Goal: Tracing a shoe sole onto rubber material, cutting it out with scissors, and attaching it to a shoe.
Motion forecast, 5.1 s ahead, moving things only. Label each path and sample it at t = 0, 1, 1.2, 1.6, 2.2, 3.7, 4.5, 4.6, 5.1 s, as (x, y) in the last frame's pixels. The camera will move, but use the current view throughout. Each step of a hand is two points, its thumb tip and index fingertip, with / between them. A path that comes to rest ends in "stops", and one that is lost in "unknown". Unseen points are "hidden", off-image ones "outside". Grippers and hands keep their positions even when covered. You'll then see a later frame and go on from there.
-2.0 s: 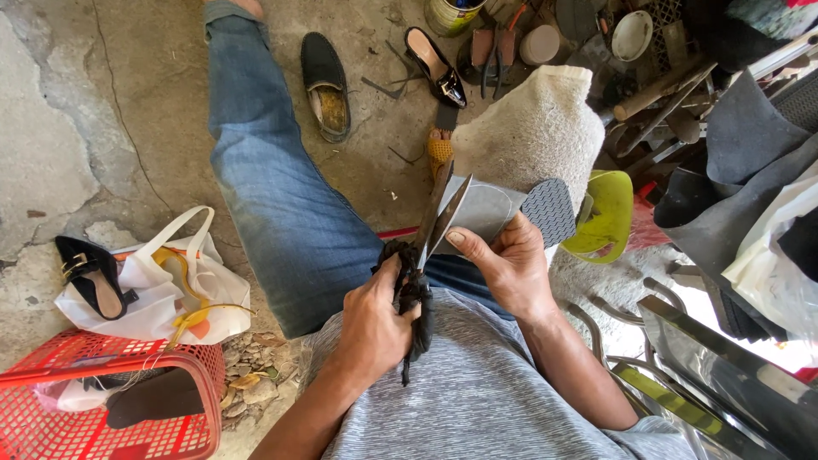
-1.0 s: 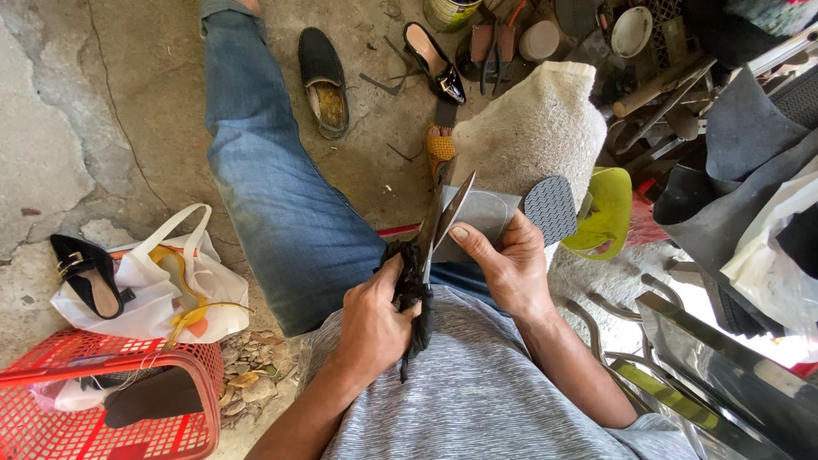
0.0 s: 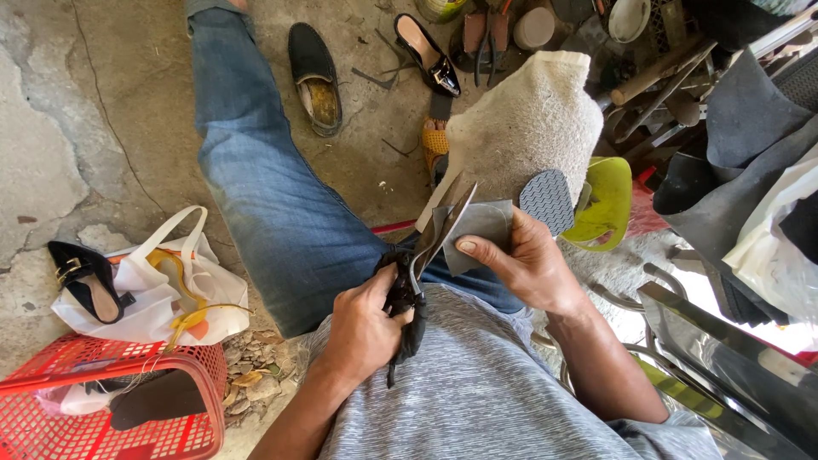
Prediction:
grey rubber sheet piece with traced heel outline: (479, 233) (490, 241) (490, 246) (492, 250) (484, 218) (483, 231) (489, 236) (490, 235) (502, 232)
left hand: (411, 315)/(405, 264) (414, 321)/(398, 265) (417, 324)/(399, 261) (413, 322)/(400, 265) (409, 303)/(407, 259) (407, 303)/(398, 242) (412, 310)/(401, 249) (414, 307)/(403, 253) (412, 313)/(407, 268)
right hand: (456, 249)/(458, 230) (480, 255)/(472, 243) (478, 262)/(464, 244) (476, 265)/(461, 253) (486, 231)/(489, 207) (466, 244)/(463, 230) (471, 249)/(465, 238) (471, 248)/(465, 237) (490, 254)/(480, 233)

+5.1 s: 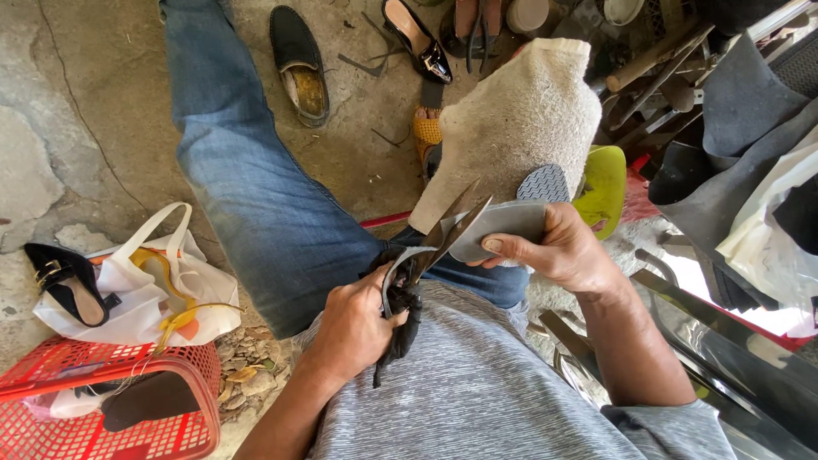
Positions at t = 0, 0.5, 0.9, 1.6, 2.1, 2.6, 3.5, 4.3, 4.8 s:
grey rubber sheet piece with traced heel outline: (500, 230) (498, 207) (501, 206) (500, 215) (495, 214) (488, 208) (497, 205) (494, 216) (494, 216)
left hand: (408, 312)/(402, 266) (417, 297)/(405, 248) (411, 302)/(403, 249) (414, 308)/(400, 248) (407, 308)/(403, 266) (396, 313)/(397, 250) (406, 313)/(399, 251) (405, 305)/(408, 253) (404, 308)/(407, 267)
right hand: (487, 252)/(477, 231) (464, 222)/(468, 205) (461, 226)/(462, 214) (465, 242)/(464, 238) (474, 232)/(471, 221) (483, 204)/(479, 205) (493, 203)/(493, 207) (484, 213)/(483, 217) (489, 214)/(485, 215)

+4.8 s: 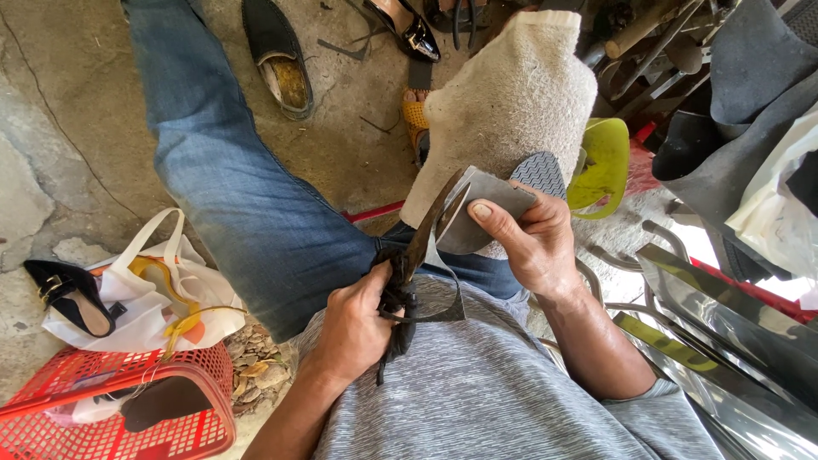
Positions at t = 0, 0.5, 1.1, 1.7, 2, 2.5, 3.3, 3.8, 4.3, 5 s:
large scissors with black wrapped handles: (413, 254) (412, 255) (413, 256) (414, 257) (416, 257) (417, 256) (374, 234) (345, 152) (358, 105) (351, 75)
grey rubber sheet piece with traced heel outline: (483, 210) (481, 218) (478, 226) (474, 233) (475, 233) (471, 232) (540, 169) (547, 163) (536, 176) (530, 157)
left hand: (399, 306)/(399, 265) (399, 305)/(399, 264) (398, 309)/(393, 255) (406, 306)/(404, 256) (404, 311)/(400, 267) (410, 310)/(407, 264) (394, 261)/(392, 251) (359, 185)/(346, 175) (368, 121)/(354, 128) (342, 102)/(336, 95)
right hand: (478, 208)/(475, 209) (470, 218)/(469, 219) (458, 229)/(461, 237) (451, 236)/(449, 240) (456, 237)/(454, 238) (451, 237)/(443, 233) (564, 174)/(558, 149) (564, 161)/(571, 155) (562, 163)/(560, 167) (560, 135)/(559, 147)

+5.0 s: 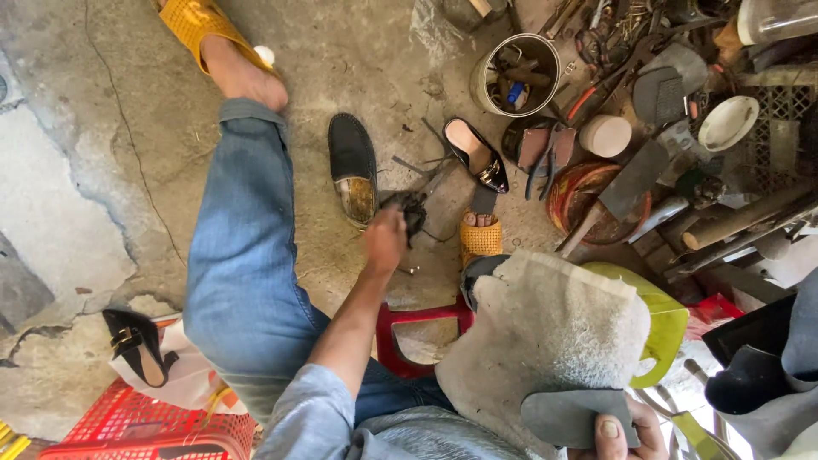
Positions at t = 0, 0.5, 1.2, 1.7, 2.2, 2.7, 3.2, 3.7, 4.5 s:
grey rubber sheet piece with traced heel outline: (575, 417) (559, 396) outside outside outside outside outside outside outside
black leather loafer: (353, 169) (355, 180) outside outside outside outside outside outside outside
left hand: (402, 217)/(398, 210) (374, 220)/(365, 214) outside outside outside outside outside outside outside
right hand: (609, 418)/(606, 412) (597, 401)/(595, 392) outside outside outside outside outside outside outside

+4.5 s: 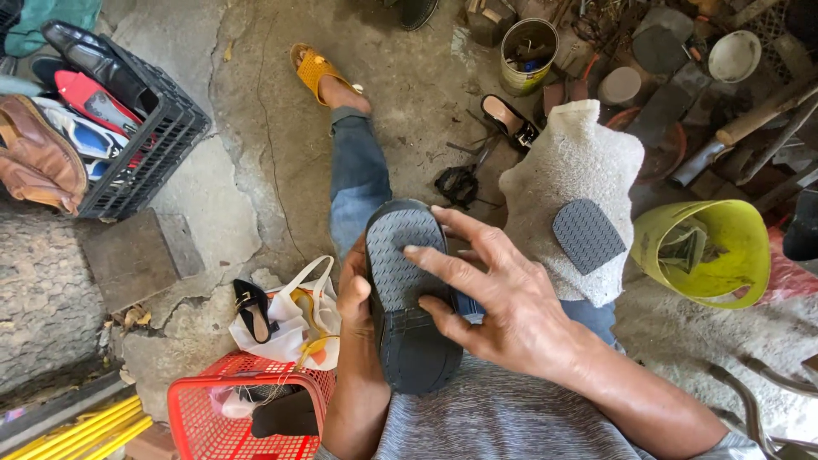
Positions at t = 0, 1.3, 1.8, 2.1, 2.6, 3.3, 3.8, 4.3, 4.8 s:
grey rubber sheet piece with traced heel outline: (406, 258) (421, 217) (580, 227) (568, 229) (551, 216) (653, 145) hidden hidden hidden
black leather loafer: (414, 300) (396, 261) (397, 256) (391, 257) (397, 247) (395, 197) (391, 223) (419, 326) (404, 266)
left hand: (373, 271)/(396, 221) (388, 249)/(386, 228) (371, 243)/(364, 219) (359, 247)/(352, 221) (375, 249)/(355, 207) (393, 207)/(390, 209) (364, 231)/(360, 212) (413, 326)/(404, 305) (411, 296)/(407, 278)
right hand: (426, 301)/(412, 250) (430, 278)/(431, 219) (567, 264)/(584, 223) (563, 272)/(573, 230) (546, 258)/(562, 213) (631, 159)/(653, 153) (512, 144)/(499, 131) (441, 342)/(417, 263) (437, 295)/(411, 232)

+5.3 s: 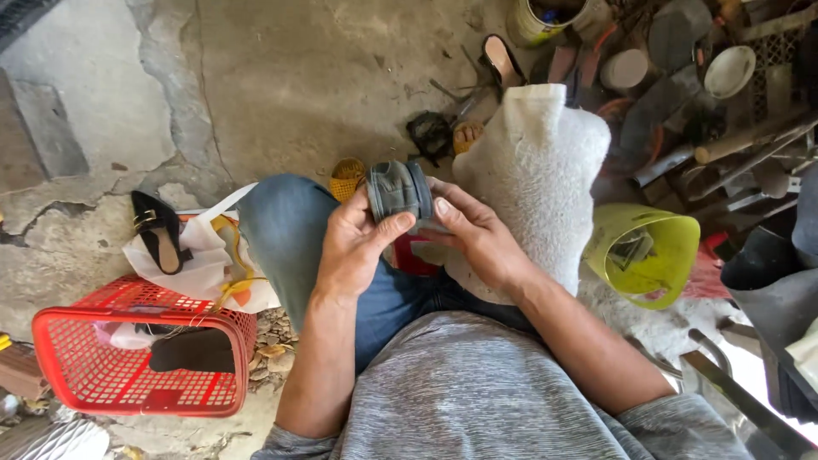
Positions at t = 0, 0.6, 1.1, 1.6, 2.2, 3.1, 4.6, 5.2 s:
black leather loafer: (400, 194) (403, 162) (428, 177) (388, 190) (354, 218) (484, 227) (568, 327) (515, 310)
left hand: (414, 213)/(405, 185) (424, 215)/(414, 196) (438, 273)/(433, 270) (452, 256)/(426, 271) (422, 255)/(431, 248) (513, 235)/(512, 193) (550, 403)/(560, 320) (444, 379)/(456, 304)
right hand: (436, 201)/(424, 177) (449, 179)/(425, 166) (445, 168)/(413, 187) (409, 154)/(404, 181) (436, 244)/(422, 187) (515, 238)/(521, 204) (596, 424)/(588, 341) (507, 408)/(493, 338)

